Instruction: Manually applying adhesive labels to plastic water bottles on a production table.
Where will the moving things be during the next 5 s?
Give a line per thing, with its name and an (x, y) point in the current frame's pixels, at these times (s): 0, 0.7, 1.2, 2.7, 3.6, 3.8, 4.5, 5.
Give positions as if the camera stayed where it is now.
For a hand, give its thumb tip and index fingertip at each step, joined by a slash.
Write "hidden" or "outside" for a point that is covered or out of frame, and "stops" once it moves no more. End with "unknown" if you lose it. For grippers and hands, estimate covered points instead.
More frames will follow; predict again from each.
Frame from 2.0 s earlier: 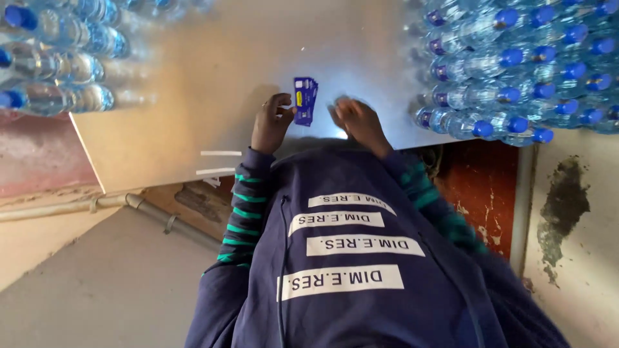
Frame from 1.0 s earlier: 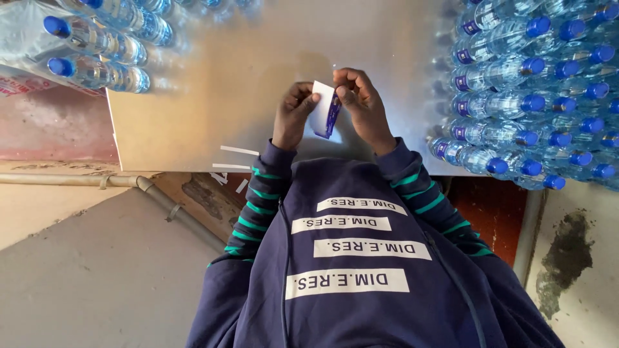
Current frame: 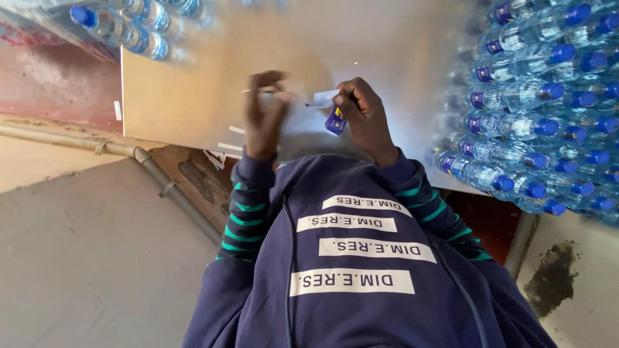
purple bottle label: (324, 99) (218, 89) (286, 75) (296, 127) (294, 129) (294, 131) (290, 128) (289, 125)
narrow white backing strip: hidden (299, 96) (243, 147) stops
wide white backing strip: (280, 94) hidden hidden (314, 144) stops
left hand: (288, 92)/(281, 77) (198, 92)/(200, 91) (295, 108)/(283, 94) (298, 128)/(283, 126) (289, 127)/(287, 133) (285, 128)/(284, 134) (278, 131)/(279, 135) (280, 128)/(279, 133)
right hand: (338, 94)/(336, 97) (321, 76)/(312, 80) (305, 81)/(313, 74) (306, 117)/(307, 115) (306, 115)/(306, 117) (303, 116)/(304, 116) (296, 105)/(297, 109) (302, 108)/(297, 108)

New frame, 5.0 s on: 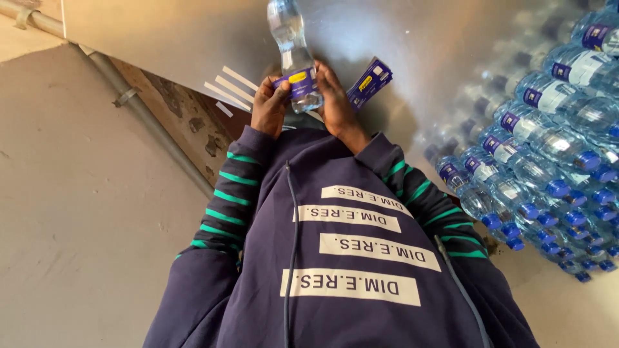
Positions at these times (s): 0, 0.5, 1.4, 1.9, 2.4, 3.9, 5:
purple bottle label: (298, 82) (315, 71) (429, 56) outside hidden hidden hidden
purple bottle label: hidden hidden hidden hidden (369, 84) (370, 126) (396, 106)
clear water bottle with blue cap: (294, 52) (301, 49) (488, 67) outside hidden hidden hidden
wide white backing strip: hidden hidden hidden hidden hidden (365, 123) (263, 117)
left hand: (286, 83)/(281, 86) (305, 66)/(305, 45) (339, 94)/(344, 43) (303, 86)/(293, 52) (317, 84)/(307, 54) (376, 107)/(377, 73) (247, 65)/(237, 72)
right hand: (321, 72)/(311, 58) (323, 76)/(313, 74) (456, 51)/(502, 49) outside (420, 32)/(421, 35) (389, 129)/(406, 92) (419, 110)/(431, 98)

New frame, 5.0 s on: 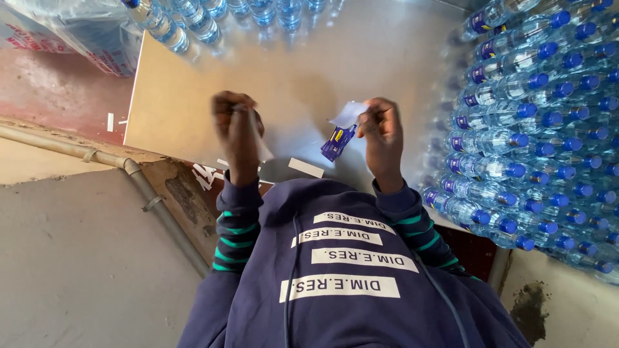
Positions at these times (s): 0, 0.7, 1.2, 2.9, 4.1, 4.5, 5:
purple bottle label: (348, 114) (324, 132) (285, 126) (329, 105) (295, 145) stops
left hand: (247, 105)/(241, 105) (330, 136)/(326, 130) (290, 129)/(287, 127) unknown
right hand: (364, 114)/(370, 106) (334, 128)/(321, 116) (295, 128)/(297, 113) (331, 107)/(332, 107) (305, 132)/(304, 136) (306, 135)/(306, 136) (306, 127)/(303, 134)

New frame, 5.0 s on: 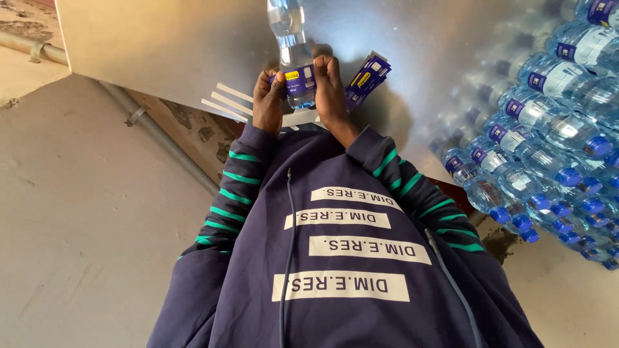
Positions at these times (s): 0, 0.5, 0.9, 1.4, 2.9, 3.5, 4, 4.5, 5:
purple bottle label: (298, 80) (309, 72) (331, 84) (409, 49) hidden hidden hidden hidden hidden
purple bottle label: hidden hidden hidden hidden (373, 92) (363, 94) (379, 85) (350, 115) (214, 46)
clear water bottle with blue cap: (292, 46) (304, 48) (328, 44) (453, 38) hidden hidden hidden hidden hidden
wide white backing strip: hidden hidden hidden hidden hidden (363, 91) (265, 86) hidden hidden
left hand: (280, 74)/(279, 79) (284, 65)/(290, 59) (325, 105)/(322, 43) (325, 106)/(348, 51) (341, 85)/(347, 66) (356, 107)/(352, 86) (248, 68)/(240, 79) (351, 114)/(349, 104) (212, 83)/(207, 68)
right hand: (319, 62)/(315, 65) (327, 53)/(299, 51) (340, 62)/(316, 60) (431, 40)/(464, 29) (385, 91)/(385, 89) (361, 117)/(360, 113) (402, 94)/(401, 96) (367, 142)/(351, 101) (293, 120)/(287, 102)

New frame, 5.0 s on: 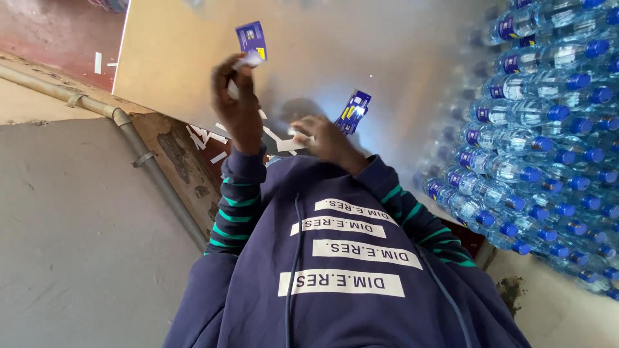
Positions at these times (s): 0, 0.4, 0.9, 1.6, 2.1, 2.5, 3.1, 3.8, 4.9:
purple bottle label: (251, 43) (365, 72) (360, 72) (314, 107) (316, 110) (318, 108) (310, 111) (310, 111) (375, 73)
clear water bottle with blue cap: hidden hidden hidden (319, 80) (319, 80) (319, 80) (314, 83) (314, 84) (402, 43)
left hand: (245, 68)/(243, 60) (326, 67)/(311, 40) unknown
right hand: (294, 138)/(290, 125) (369, 81)/(372, 75) (371, 91)/(370, 90) (324, 116)/(320, 117) (326, 116)/(324, 121) (328, 115)/(327, 120) (321, 109)/(321, 116) (320, 105)/(317, 115) (381, 80)/(399, 69)

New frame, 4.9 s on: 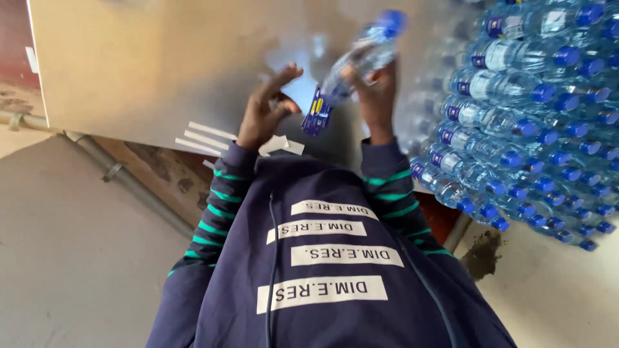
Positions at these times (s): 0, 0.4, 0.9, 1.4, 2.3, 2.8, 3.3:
purple bottle label: (336, 87) (454, 30) (473, 27) stops
purple bottle label: hidden hidden (323, 107) (332, 96) (327, 101) (328, 109) (327, 115)
clear water bottle with blue cap: (361, 58) (496, 25) (515, 24) stops
left hand: (300, 107)/(294, 70) (274, 111)/(267, 93) (286, 146)/(292, 130) (257, 138)/(254, 127) (322, 117)/(315, 104) (326, 122)/(318, 117) (283, 130)/(282, 106)
right hand: (348, 68)/(368, 53) (480, 18)/(496, 27) (409, 49)/(415, 45) (342, 90)/(346, 87) (333, 129)/(335, 127) (332, 128)/(333, 129) (350, 126)/(349, 124)

